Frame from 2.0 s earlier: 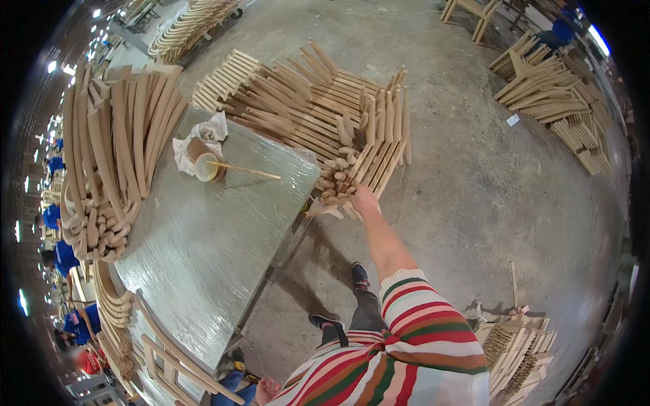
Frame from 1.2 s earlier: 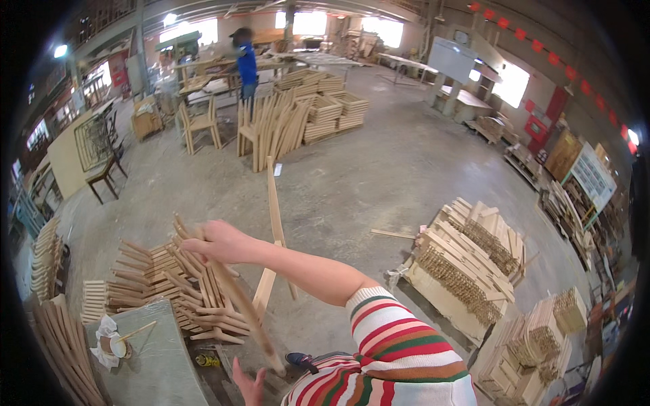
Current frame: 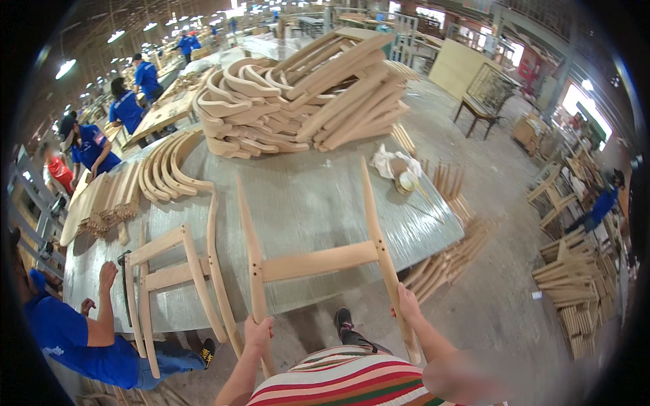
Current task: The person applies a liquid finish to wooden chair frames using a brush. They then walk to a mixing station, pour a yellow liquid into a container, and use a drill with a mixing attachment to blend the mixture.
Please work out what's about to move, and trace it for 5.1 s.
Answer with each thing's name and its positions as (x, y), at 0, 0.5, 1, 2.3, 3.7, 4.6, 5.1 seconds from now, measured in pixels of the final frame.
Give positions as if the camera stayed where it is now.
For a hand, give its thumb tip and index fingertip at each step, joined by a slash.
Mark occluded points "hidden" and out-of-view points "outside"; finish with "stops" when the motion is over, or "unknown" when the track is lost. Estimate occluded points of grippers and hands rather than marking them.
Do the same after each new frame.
H-shaped wooden chair back frame: (319, 261) (295, 246) stops
U-shaped wooden chair leg frame: (345, 53) (345, 53) (347, 45) (253, 162) (299, 207) stops
glue cup with wooden handle: (405, 180) (405, 180) (405, 180) (405, 180) (407, 185) (299, 232) (227, 277)
thin wooden brush: (426, 196) (426, 196) (426, 196) (426, 196) (433, 202) (352, 213) (290, 257)
left hand: (271, 318)/(266, 318) (313, 149)/(306, 136) (336, 72)/(318, 71) (212, 280)/(223, 286) (399, 180)/(396, 185) (277, 221)/(295, 217) (206, 260)/(223, 251)
right hand: (402, 282)/(393, 297) (395, 251)/(396, 248) (404, 247)/(405, 248) (391, 240)/(380, 245) (441, 207)/(435, 204) (356, 213)/(352, 212) (292, 258)/(288, 255)

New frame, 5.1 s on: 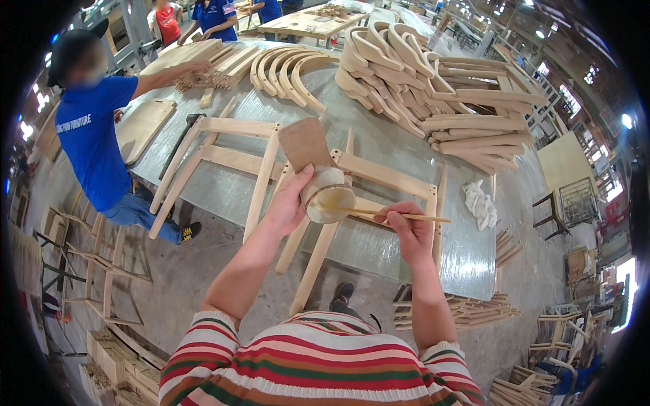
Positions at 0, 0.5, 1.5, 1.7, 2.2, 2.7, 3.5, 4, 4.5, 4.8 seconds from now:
glue cup with wooden handle: (326, 193) (340, 160) (330, 165) (324, 180) (317, 193) (317, 193) (319, 197) (302, 181) (301, 157) (307, 156)
thin wooden brush: (394, 214) (378, 193) (378, 160) (369, 149) (354, 140) (355, 133) (345, 132) (350, 144) (370, 172) (363, 185)
left hand: (308, 165)/(327, 168) (303, 152)/(313, 145) (308, 169)/(320, 168) (300, 186)/(314, 186) (296, 199)/(312, 197) (298, 199)/(313, 198) (298, 201)/(316, 201) (279, 183)/(289, 182) (269, 161)/(275, 150) (273, 162)/(280, 148)
right hand: (391, 216)/(388, 212) (382, 190)/(377, 194) (384, 158)/(382, 163) (366, 149)/(368, 150) (349, 141)/(353, 142) (349, 136)/(353, 137) (337, 139)/(341, 140) (343, 148)/(345, 146) (375, 172)/(373, 170) (371, 183)/(368, 185)

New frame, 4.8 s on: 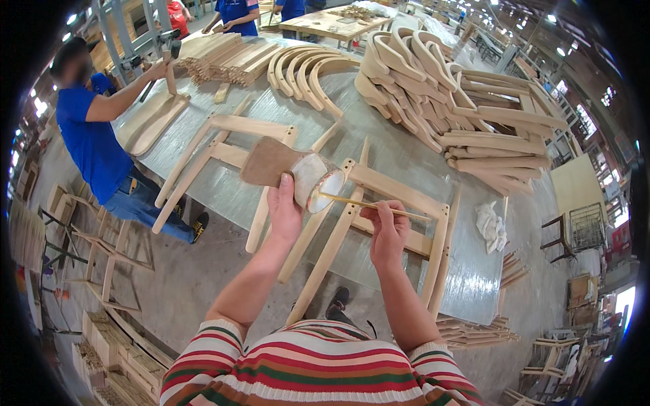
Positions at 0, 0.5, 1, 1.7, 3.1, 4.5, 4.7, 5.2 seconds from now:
glue cup with wooden handle: (315, 182) (333, 193) (335, 192) (332, 198) (328, 253) (325, 254) (322, 243) (330, 216)
thin wooden brush: (374, 206) (383, 211) (392, 209) (385, 212) (379, 203) (367, 194) (370, 209) (387, 239)
left hand: (281, 175)/(289, 159) (308, 181)/(321, 176) (308, 177)/(323, 170) (308, 187)/(320, 182) (309, 243)/(321, 242) (305, 242)/(317, 239) (301, 231)/(310, 227) (302, 190)/(322, 186)
right hand: (383, 204)/(379, 206) (391, 209)/(390, 212) (396, 209)/(396, 208) (395, 210)/(394, 212) (376, 200)/(379, 202) (361, 200)/(366, 200) (362, 209)/(366, 208) (388, 240)/(387, 236)

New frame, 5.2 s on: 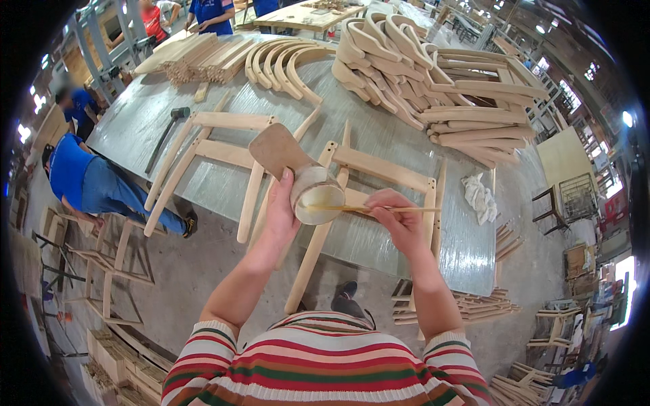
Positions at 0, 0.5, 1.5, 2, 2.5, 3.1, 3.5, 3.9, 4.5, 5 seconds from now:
glue cup with wooden handle: (315, 194) (381, 159) (415, 162) (413, 181) (384, 199) (375, 217) (369, 223) (369, 225) (372, 226) (394, 167)
thin wooden brush: (374, 209) (450, 208) (462, 191) (463, 197) (461, 191) (457, 177) (453, 169) (447, 163) (451, 167) (467, 189)
left hand: (284, 170)/(304, 166) (343, 137)/(357, 123) (400, 146)/(408, 148) (400, 167)/(410, 174) (370, 187)/(380, 192) (361, 202)/(373, 207) (357, 209)/(368, 214) (355, 211)/(368, 216) (359, 211)/(371, 216) (380, 146)/(385, 143)
right hand: (374, 211)/(373, 206) (452, 211)/(454, 207) (469, 192)/(467, 190) (468, 195)/(464, 199) (463, 187)/(462, 192) (459, 173)/(460, 177) (449, 168)/(452, 172) (444, 164)/(445, 168) (445, 171)/(447, 174) (462, 194)/(465, 187)

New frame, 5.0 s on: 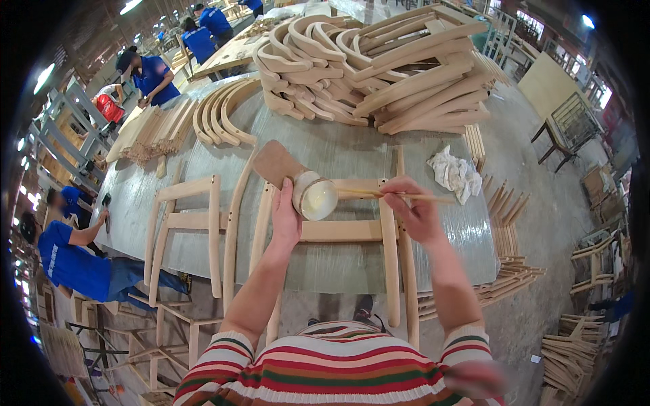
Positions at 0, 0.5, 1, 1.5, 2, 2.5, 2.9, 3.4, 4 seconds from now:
glue cup with wooden handle: (312, 195) (275, 194) (263, 194) (286, 181) (347, 188) (380, 213) (361, 233) (344, 250) (343, 254)
thin wooden brush: (391, 195) (374, 242) (387, 262) (395, 243) (402, 215) (424, 226) (436, 223) (423, 219) (422, 208)
left hand: (285, 182)/(296, 173) (219, 195)/(243, 164) (196, 201)/(221, 153) (213, 196)/(240, 145) (308, 178)/(322, 163) (357, 200)/(376, 200) (342, 222)/(360, 223) (325, 241)/(341, 241) (324, 243)/(341, 243)
right hand: (388, 202)/(387, 193) (370, 245)/(366, 239) (371, 262)/(367, 254) (410, 249)/(397, 239) (417, 213)/(409, 214) (433, 224)/(431, 229) (435, 219)/(438, 222) (421, 217)/(426, 219) (416, 208)/(420, 208)

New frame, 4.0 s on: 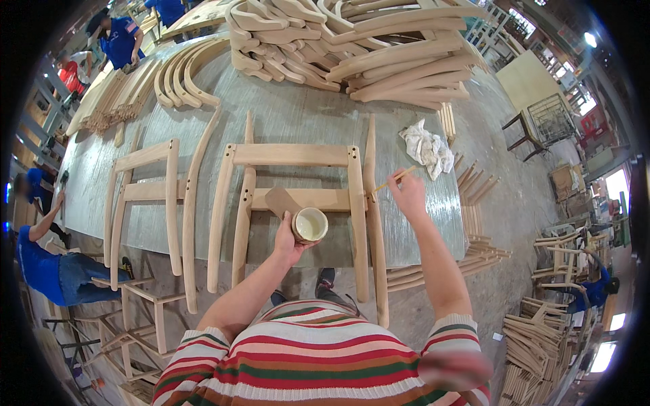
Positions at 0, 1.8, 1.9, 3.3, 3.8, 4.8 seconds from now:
glue cup with wooden handle: (308, 224) (314, 199) (315, 199) (274, 200) (279, 246) (413, 355)
thin wooden brush: (394, 180) (398, 203) (393, 205) (389, 221) (442, 173) (467, 214)
left hand: (288, 212)/(306, 213) (294, 180)/(302, 178) (294, 179)/(301, 176) (256, 182)/(267, 178) (263, 232)/(271, 230) (415, 341)/(421, 344)
right hand: (388, 179)/(392, 179) (395, 197)/(394, 198) (387, 196)/(386, 197) (400, 220)/(397, 218) (427, 184)/(432, 164) (414, 375)/(419, 367)

